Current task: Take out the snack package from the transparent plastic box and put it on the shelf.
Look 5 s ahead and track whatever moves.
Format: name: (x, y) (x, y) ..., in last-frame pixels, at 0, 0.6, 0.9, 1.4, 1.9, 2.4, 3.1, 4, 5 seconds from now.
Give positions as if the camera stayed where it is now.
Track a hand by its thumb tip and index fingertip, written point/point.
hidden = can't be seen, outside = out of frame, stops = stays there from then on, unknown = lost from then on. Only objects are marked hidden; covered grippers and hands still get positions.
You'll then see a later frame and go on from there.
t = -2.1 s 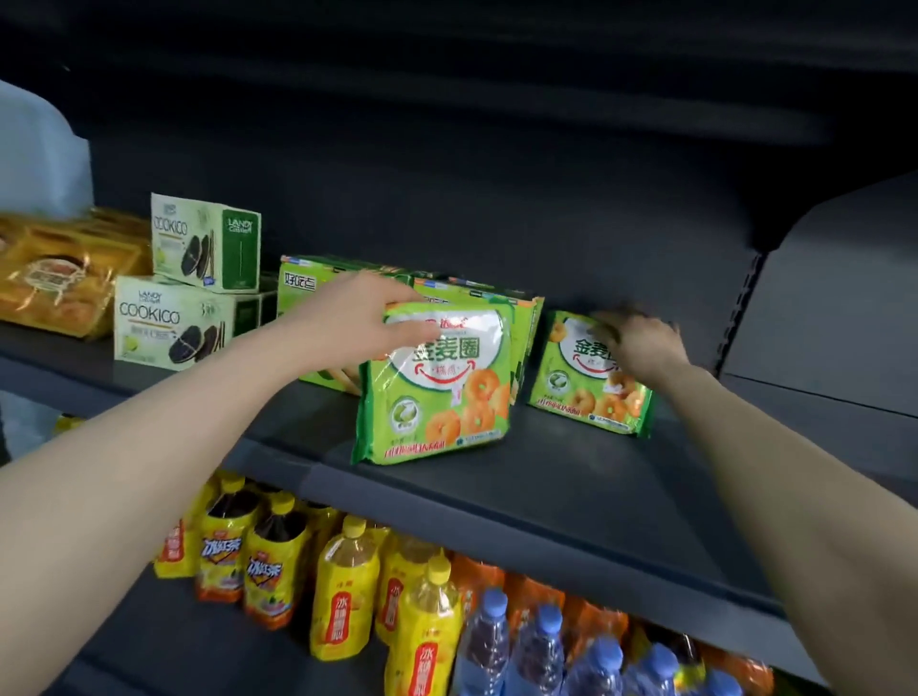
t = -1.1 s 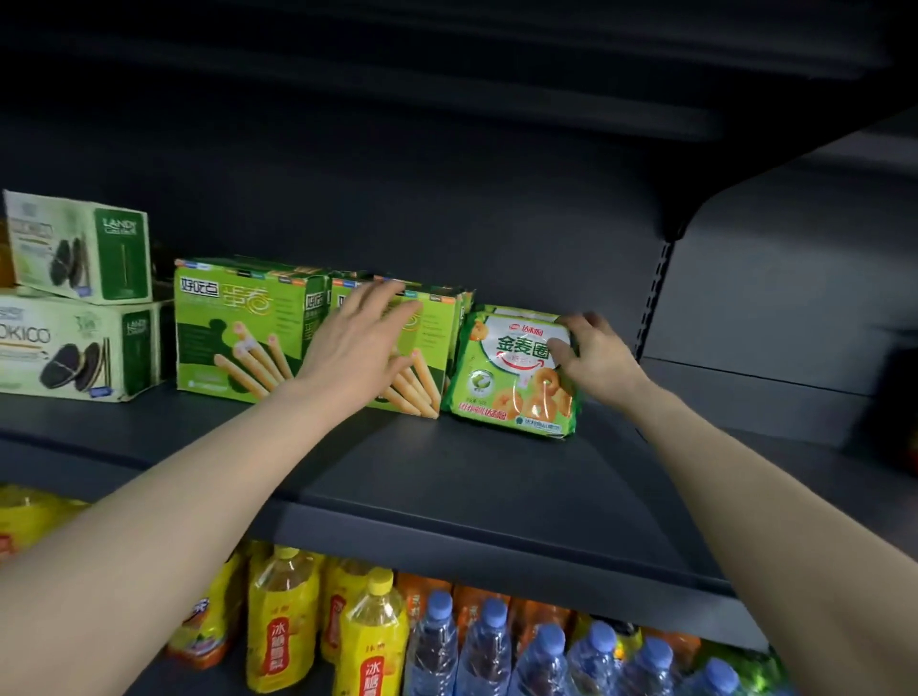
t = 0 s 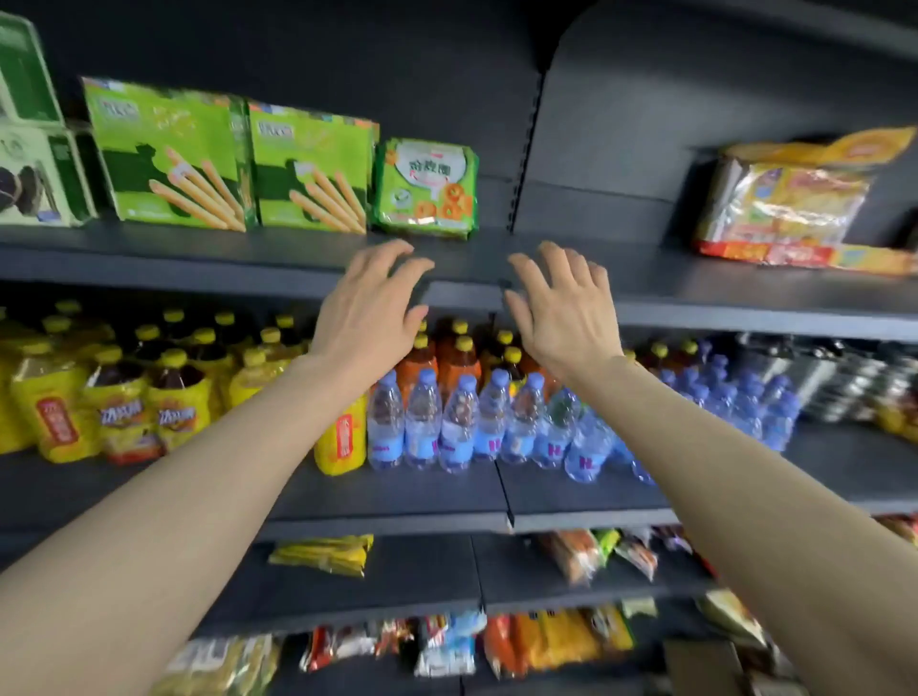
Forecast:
green ring biscuit pack: hidden outside outside outside outside outside outside (639, 649) (547, 218)
white and blue pie bag with red trim: hidden outside outside outside outside outside outside (567, 666) (253, 308)
left hand: (420, 307)/(422, 258) (495, 618)/(502, 583) outside outside outside outside outside (560, 623)/(536, 565) (277, 130)/(259, 40)
right hand: (517, 292)/(524, 265) (579, 630)/(581, 603) outside outside outside outside outside (651, 646)/(652, 595) (595, 180)/(637, 140)

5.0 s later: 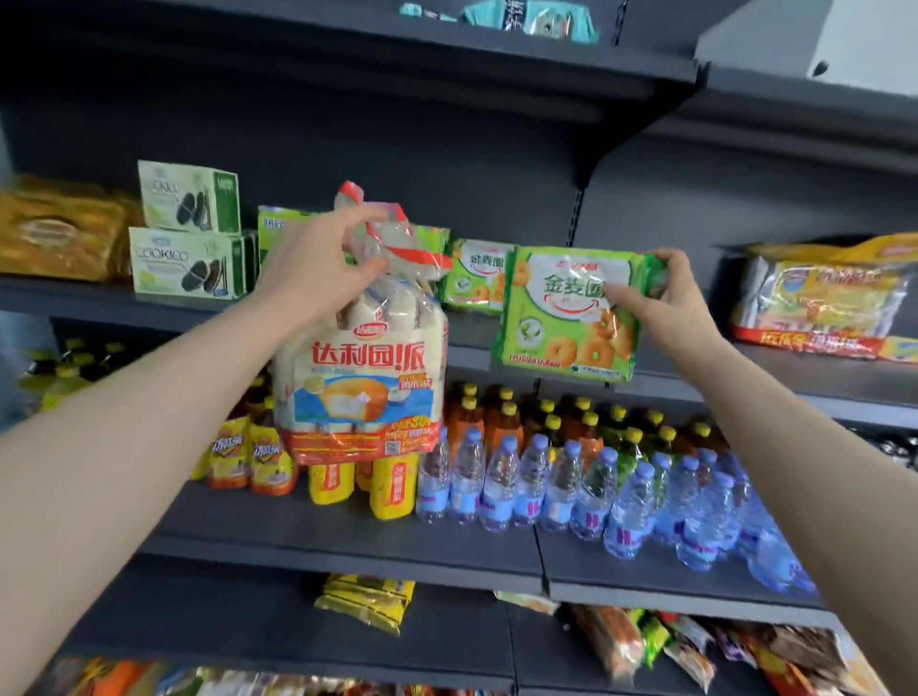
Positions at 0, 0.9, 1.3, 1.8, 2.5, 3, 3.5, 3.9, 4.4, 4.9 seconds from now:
green ring biscuit pack: (572, 313) (498, 284) stops
white and blue pie bag with red trim: (360, 366) (423, 311) (538, 277) (616, 280) (577, 273) stops
left hand: (392, 257)/(388, 208) (454, 210)/(447, 187) (554, 182)/(542, 152) (514, 313)/(517, 245) (514, 312)/(511, 245) (521, 301)/(515, 250) (565, 381)/(559, 336) (579, 598)/(579, 563) outside outside
right hand: (606, 288)/(640, 260) (531, 255)/(535, 234) (564, 239)/(567, 228) (636, 248)/(653, 245) (602, 243)/(615, 242) (628, 266)/(646, 252) (661, 391)/(673, 361) (672, 651)/(681, 617) outside outside

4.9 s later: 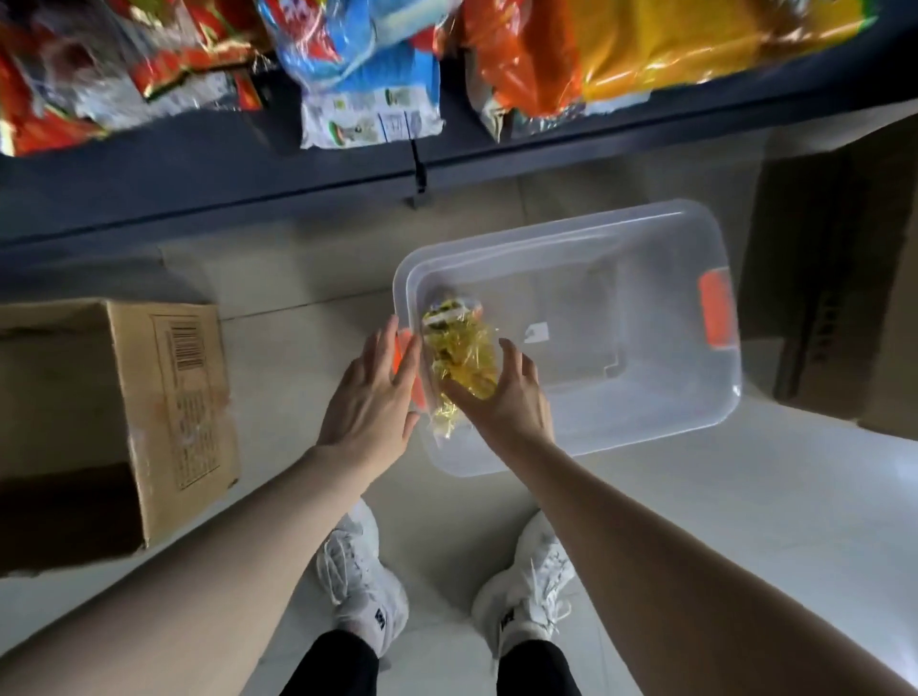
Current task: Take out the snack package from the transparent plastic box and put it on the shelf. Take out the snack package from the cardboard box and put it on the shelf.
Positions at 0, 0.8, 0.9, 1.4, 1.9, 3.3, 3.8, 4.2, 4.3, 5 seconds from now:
yellow pie bag with gold top: (459, 359) (530, 388) (562, 440) hidden hidden hidden hidden hidden hidden hidden
left hand: (416, 414)/(409, 335) (421, 436)/(415, 290) (430, 514)/(411, 267) unknown
right hand: (441, 380)/(497, 337) (656, 421)/(639, 405) (767, 463)/(734, 434) unknown

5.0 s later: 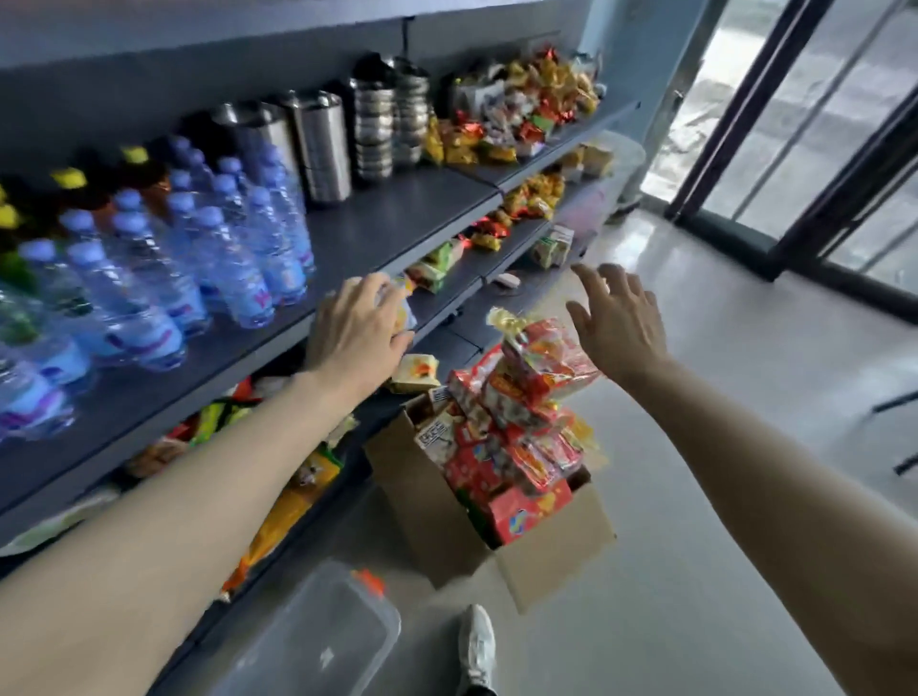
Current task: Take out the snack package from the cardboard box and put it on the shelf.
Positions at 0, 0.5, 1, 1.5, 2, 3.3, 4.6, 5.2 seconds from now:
red and pink pie bag with gold top: (549, 356) (549, 356) (543, 363) (574, 365) (602, 366) outside outside outside
yellow pie bag with gold top: (514, 405) (514, 405) (514, 405) (524, 395) (531, 383) outside hidden outside
left hand: (405, 338)/(397, 296) (512, 353)/(504, 329) (520, 362)/(506, 350) (528, 372)/(516, 343) (535, 369)/(506, 346) outside unknown
right hand: (572, 302)/(581, 266) (605, 336)/(614, 322) (550, 326)/(567, 326) (586, 336)/(584, 349) (621, 339)/(629, 350) outside outside unknown

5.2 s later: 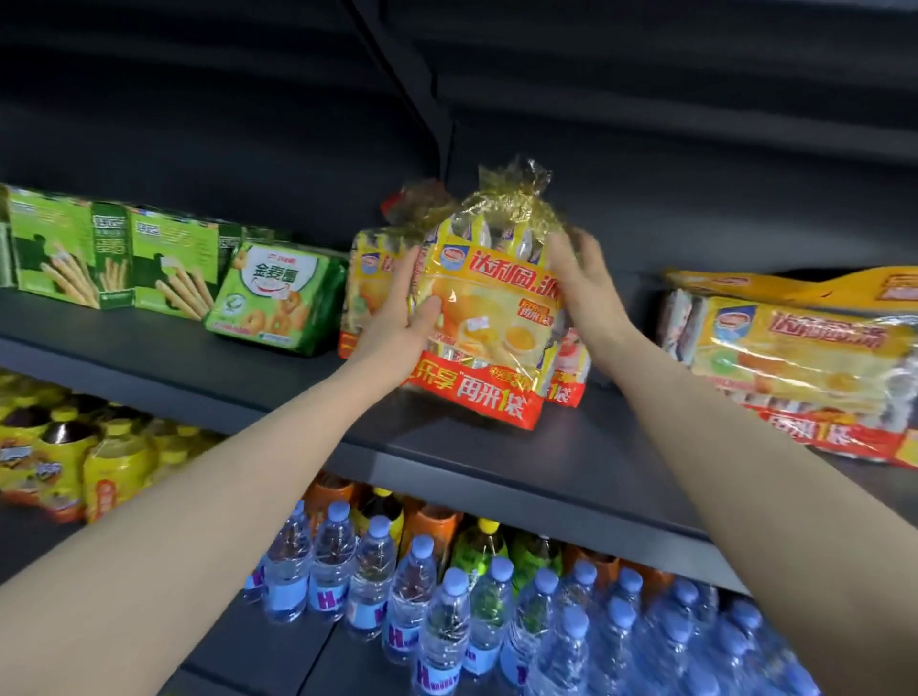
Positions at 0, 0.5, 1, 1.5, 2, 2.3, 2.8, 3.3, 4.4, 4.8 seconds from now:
yellow pie bag with gold top: (488, 316) (538, 332) (537, 332) (534, 344) stops
left hand: (436, 293)/(421, 242) (422, 346)/(418, 294) (422, 356)/(418, 299) (461, 371)/(461, 325) (794, 684)/(813, 605) outside outside outside outside outside
right hand: (541, 241)/(565, 230) (559, 283)/(593, 256) (561, 291)/(603, 261) (598, 352)/(626, 291) outside outside unknown

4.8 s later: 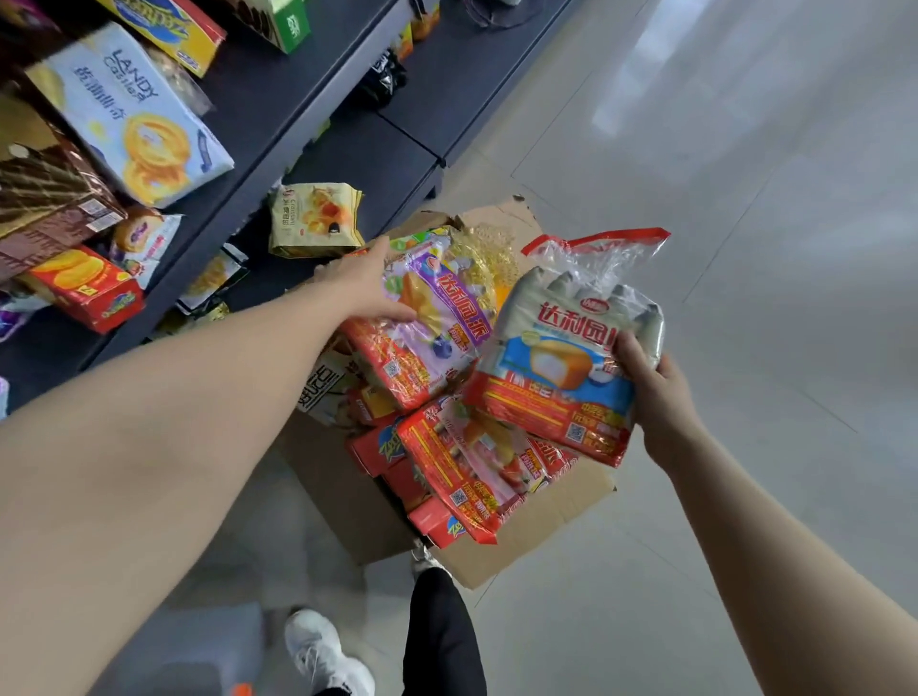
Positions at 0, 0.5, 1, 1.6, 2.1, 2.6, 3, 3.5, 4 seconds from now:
white and blue pie bag with red trim: (567, 362) (549, 328) (568, 360) outside hidden hidden hidden hidden hidden
purple blueberry pie bag: (423, 316) (362, 251) (330, 332) hidden hidden hidden hidden hidden hidden
left hand: (421, 317)/(386, 241) (344, 253)/(288, 201) (301, 324)/(233, 244) unknown
right hand: (618, 336)/(605, 345) (613, 303)/(599, 314) (648, 329)/(626, 340) unknown

